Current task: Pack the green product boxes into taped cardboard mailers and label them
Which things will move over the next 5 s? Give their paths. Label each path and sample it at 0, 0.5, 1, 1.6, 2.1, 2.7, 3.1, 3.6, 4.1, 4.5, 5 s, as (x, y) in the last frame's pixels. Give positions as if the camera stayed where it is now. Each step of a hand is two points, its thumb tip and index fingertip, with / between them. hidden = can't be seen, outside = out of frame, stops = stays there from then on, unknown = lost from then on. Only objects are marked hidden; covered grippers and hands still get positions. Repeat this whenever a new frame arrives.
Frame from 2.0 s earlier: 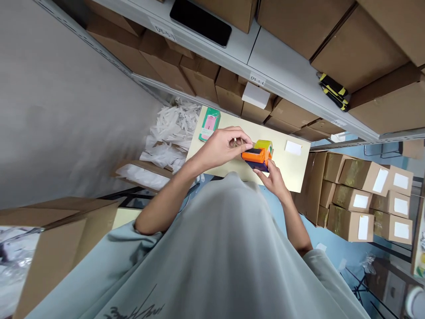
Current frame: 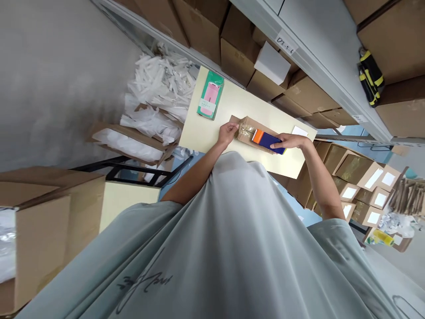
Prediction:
orange and blue tape dispenser: (268, 141) (271, 144) (284, 151) (289, 151) (284, 150) (333, 68) (324, 37) (326, 44) stops
small cardboard mailer box: (252, 133) (259, 139) (265, 141) (263, 139) (262, 139) (263, 143) (263, 143) (266, 140) (261, 139) (262, 141) (259, 132)
left hand: (239, 125)/(237, 124) (255, 152)/(256, 121) (262, 147)/(255, 125) (259, 148)/(251, 121) (255, 147)/(250, 121) (314, 135)/(344, 88) (304, 119)/(316, 69) (247, 130)/(240, 118) (253, 134)/(246, 129) (245, 134)/(242, 129) (232, 138)/(236, 136)
right hand: (269, 151)/(275, 152) (272, 155)/(277, 153) (289, 161)/(290, 159) (290, 157)/(293, 158) (281, 156)/(283, 153) (340, 92)/(341, 82) (334, 56)/(335, 46) (290, 129)/(296, 120) (273, 140)/(278, 136) (278, 147)/(277, 144) (272, 152)/(270, 149)

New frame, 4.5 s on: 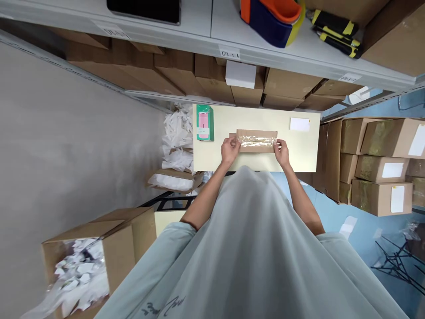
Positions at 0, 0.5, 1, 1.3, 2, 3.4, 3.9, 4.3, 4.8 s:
small cardboard mailer box: (256, 142) (250, 134) (248, 134) (248, 138) (253, 132) (248, 143) (249, 149) (251, 168) (179, 237)
left hand: (239, 140)/(236, 137) (229, 148)/(232, 146) (229, 135)/(229, 131) (230, 149)/(230, 142) (241, 144)/(242, 135) (236, 157)/(239, 157) (232, 153)/(222, 145) (233, 175)/(228, 168) (180, 246)/(171, 244)
right hand: (275, 141)/(275, 139) (271, 149)/(269, 146) (267, 137)/(265, 138) (268, 150)/(268, 147) (266, 139)/(267, 129) (264, 139)/(264, 129) (265, 153)/(264, 150) (270, 167)/(267, 166) (196, 222)/(196, 210)

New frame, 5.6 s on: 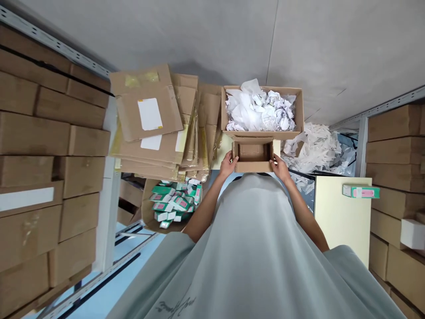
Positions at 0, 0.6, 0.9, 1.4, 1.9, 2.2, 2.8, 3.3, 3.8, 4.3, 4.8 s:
crumpled white paper ball: hidden hidden hidden (268, 147) (263, 151) (261, 153) (253, 154) (253, 154) (253, 154) hidden hidden
clear plastic wrap with white scrap: hidden hidden hidden hidden hidden hidden (286, 111) (283, 133) (279, 124) (259, 149) (258, 153)
left hand: (238, 156)/(233, 150) (245, 137)/(242, 129) (249, 137)/(251, 129) (250, 140)/(252, 128) (250, 141)/(251, 127) (251, 141)/(252, 127) (252, 140)/(252, 128) (253, 141)/(252, 129) (269, 130)/(265, 113) (243, 143)/(244, 143) (250, 154)/(256, 150)
right hand: (271, 161)/(271, 155) (283, 124)/(288, 119) (281, 126)/(287, 117) (271, 152)/(269, 141) (258, 156)/(259, 156) (267, 149)/(266, 147) (290, 108)/(288, 108) (286, 139)/(283, 140) (287, 130)/(287, 133) (280, 145)/(285, 148) (269, 152)/(265, 152)

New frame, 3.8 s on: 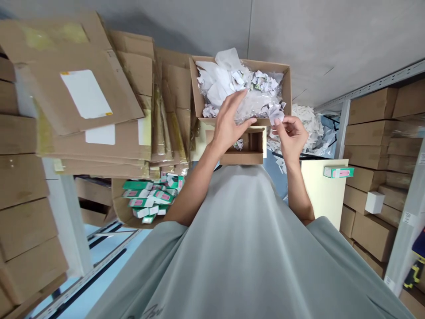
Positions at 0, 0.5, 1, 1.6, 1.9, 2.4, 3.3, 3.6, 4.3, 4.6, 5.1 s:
small cardboard mailer box: (244, 144) (244, 144) (244, 144) (244, 144) (244, 144) (244, 144) (238, 150) (251, 165) (314, 212) (328, 219) (330, 212)
clear plastic wrap with white scrap: (267, 112) (245, 140) (243, 143) (239, 142) (235, 141) (237, 141) (240, 144) (254, 157) (302, 199) (315, 206) (317, 204)
left hand: (255, 118)/(249, 97) (225, 133)/(227, 133) (234, 144)/(240, 139) (240, 152)/(241, 145) (242, 152)/(235, 139) unknown
right hand: (276, 120)/(275, 121) (268, 136)/(273, 139) (255, 141)/(251, 140) (254, 142)/(248, 137) (251, 144)/(243, 139) (252, 144)/(244, 136) (261, 150)/(260, 150) (272, 172)/(271, 171) (312, 221)/(308, 219) (322, 228)/(319, 225) (326, 226)/(322, 223)

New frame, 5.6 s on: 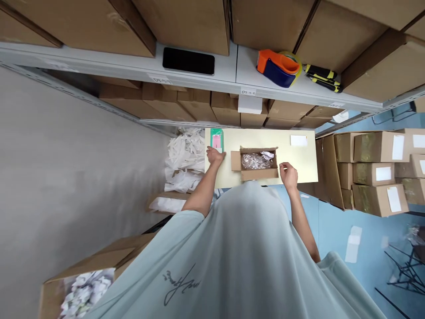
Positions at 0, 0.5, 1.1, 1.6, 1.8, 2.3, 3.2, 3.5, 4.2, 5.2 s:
small cardboard mailer box: (258, 163) (258, 163) (258, 163) (258, 163) (258, 163) (262, 161) (223, 217) (188, 277) outside outside
green and pink product box: (216, 140) (230, 137) (263, 159) (261, 159) (260, 159) (259, 156) (222, 211) (185, 271) outside outside
left hand: (230, 150)/(212, 146) (230, 158)/(220, 143) (248, 168)/(255, 154) (251, 167)/(253, 154) (250, 165)/(252, 158) (245, 161)/(243, 155) (199, 237)/(191, 231) (170, 314)/(163, 312) outside outside
right hand: (281, 165)/(279, 166) (284, 158)/(284, 156) (277, 164)/(270, 152) (271, 161)/(266, 155) (272, 160)/(267, 157) (275, 163)/(274, 160) (245, 201)/(246, 199) (206, 243)/(208, 237) (137, 299)/(147, 285) (149, 308)/(145, 303)

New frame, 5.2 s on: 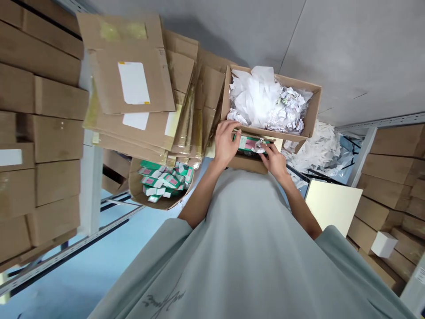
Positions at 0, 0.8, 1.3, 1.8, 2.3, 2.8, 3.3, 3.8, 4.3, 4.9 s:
small cardboard mailer box: (251, 151) (251, 151) (251, 151) (251, 151) (250, 152) (249, 154) (267, 191) (321, 235) (328, 242) (327, 237)
green and pink product box: (251, 144) (251, 144) (251, 144) (251, 144) (250, 148) (249, 151) (268, 189) (321, 234) (330, 243) hidden
crumpled white paper wad: (261, 146) (261, 147) (261, 147) (261, 147) (259, 150) (257, 154) (277, 197) (330, 248) (339, 254) hidden
crumpled printed paper wad: hidden hidden (292, 97) (249, 147) (239, 149) (239, 151) (260, 187) (320, 228) (331, 238) hidden
left hand: (240, 129)/(243, 126) (239, 133)/(244, 130) (241, 134)/(244, 130) (248, 152)/(249, 146) (221, 149)/(218, 142) (225, 154)/(223, 155) (249, 184)/(247, 183) (317, 221)/(316, 219) (320, 241)/(326, 235) (326, 226)/(327, 225)
right hand: (262, 152)/(259, 143) (273, 121)/(274, 115) (292, 100)/(293, 96) (254, 155)/(250, 150) (276, 158)/(280, 154) (269, 168)/(269, 165) (281, 208)/(280, 205) (317, 254)/(314, 249) (320, 252)/(323, 250) (327, 248)/(326, 245)

